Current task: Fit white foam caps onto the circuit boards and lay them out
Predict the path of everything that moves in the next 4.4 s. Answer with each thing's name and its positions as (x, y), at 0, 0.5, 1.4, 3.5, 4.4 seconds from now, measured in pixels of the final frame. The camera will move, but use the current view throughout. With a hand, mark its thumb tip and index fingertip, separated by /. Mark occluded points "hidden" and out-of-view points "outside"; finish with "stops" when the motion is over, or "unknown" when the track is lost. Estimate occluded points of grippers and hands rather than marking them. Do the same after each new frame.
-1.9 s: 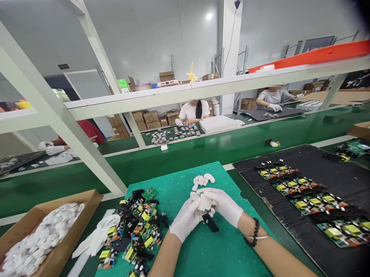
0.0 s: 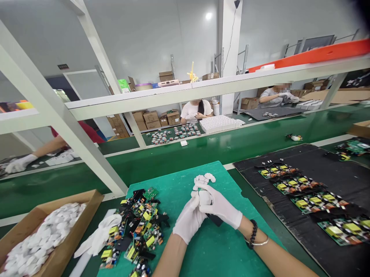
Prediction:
green circuit board with yellow transformer and black flap: (209, 214) (210, 210) (203, 212) (212, 242) (221, 207)
white foam cap: (205, 199) (204, 198) (201, 198) (196, 202) (198, 194)
left hand: (198, 195)/(204, 193) (199, 195)/(206, 192) (196, 194)/(203, 190) (193, 194)/(193, 190) (198, 196)/(198, 186)
right hand: (201, 208)/(196, 185) (202, 204)/(196, 186) (205, 197)/(198, 182) unknown

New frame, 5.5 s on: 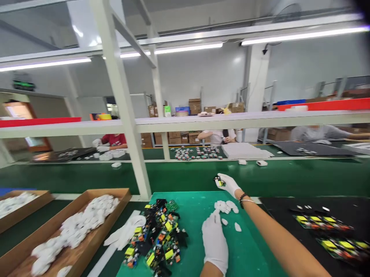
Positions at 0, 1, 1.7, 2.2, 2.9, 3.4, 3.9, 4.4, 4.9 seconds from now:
green circuit board with yellow transformer and black flap: (220, 182) (288, 178) stops
green circuit board with yellow transformer and black flap: (172, 205) (172, 205) (172, 205) (187, 205) (214, 204) (223, 215) (223, 217) (221, 225) (222, 222)
white foam cap: (224, 222) (224, 222) (224, 222) (224, 222) (228, 214) (236, 225) (232, 222) (227, 220) (226, 216)
left hand: (214, 227)/(217, 213) (216, 215)/(216, 212) (208, 208)/(206, 202) (189, 202)/(187, 195) (218, 210)/(220, 190) (215, 209)/(212, 207) unknown
right hand: (226, 174)/(222, 172) (179, 193)/(179, 190) (236, 227)/(229, 218) (230, 217)/(228, 220) (231, 212)/(226, 213) (231, 211)/(232, 217) (226, 221)/(225, 218) (224, 223)/(222, 223) (229, 225)/(223, 217)

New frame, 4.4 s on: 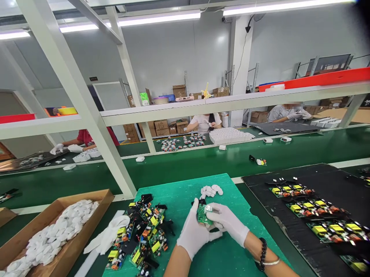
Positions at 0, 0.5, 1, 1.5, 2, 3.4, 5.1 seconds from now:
left hand: (198, 200)/(214, 205) (201, 203)/(207, 199) (197, 202)/(201, 196) (204, 202)/(208, 197) (202, 198)/(204, 194) (202, 199)/(208, 197) unknown
right hand: (206, 212)/(206, 211) (213, 211)/(207, 205) (211, 214)/(201, 198) (208, 223)/(204, 198) (207, 216)/(202, 199) (209, 209)/(204, 205) (205, 212)/(202, 198)

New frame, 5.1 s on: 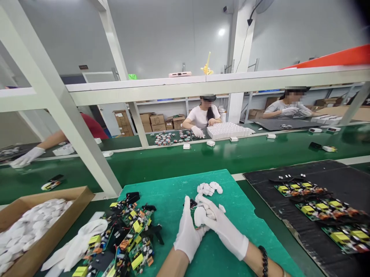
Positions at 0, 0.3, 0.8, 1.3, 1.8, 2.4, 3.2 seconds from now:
right hand: (201, 217)/(197, 199) (204, 221)/(199, 206) (203, 219)/(197, 204) (202, 222)/(197, 203) (203, 223)/(198, 201) (203, 222)/(198, 205) (202, 222)/(198, 206)

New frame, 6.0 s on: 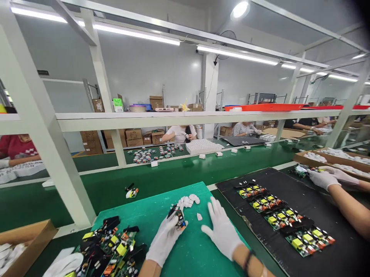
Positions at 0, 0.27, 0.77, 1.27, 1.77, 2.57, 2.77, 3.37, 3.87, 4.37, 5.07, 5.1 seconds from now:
green circuit board with yellow transformer and black flap: (179, 219) (178, 221) (172, 222) (175, 237) (180, 229) (187, 226) (189, 230) (188, 230) (191, 233) (191, 233) stops
left hand: (177, 218)/(177, 208) (173, 215)/(177, 207) (168, 210)/(177, 204) (174, 214)/(183, 214) (177, 211)/(186, 212) unknown
right hand: (205, 226)/(209, 204) (206, 193)/(211, 181) (214, 220)/(211, 216) unknown

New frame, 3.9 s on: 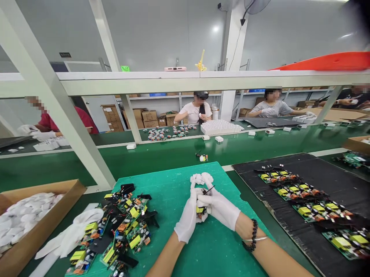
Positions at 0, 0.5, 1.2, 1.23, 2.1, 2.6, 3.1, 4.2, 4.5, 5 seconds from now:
left hand: (196, 189)/(211, 196) (193, 187)/(210, 196) (202, 193)/(209, 208) (202, 195)/(209, 207) (200, 194)/(207, 200) (201, 194)/(206, 200) (196, 188)/(206, 198) (194, 188)/(213, 201) (195, 190)/(212, 206) (193, 189)/(210, 201)
right hand: (200, 196)/(200, 178) (200, 194)/(194, 186) (201, 192)/(194, 184) (201, 192)/(194, 184) (194, 203)/(192, 196) (194, 202)/(192, 193) (196, 200)/(190, 190) unknown

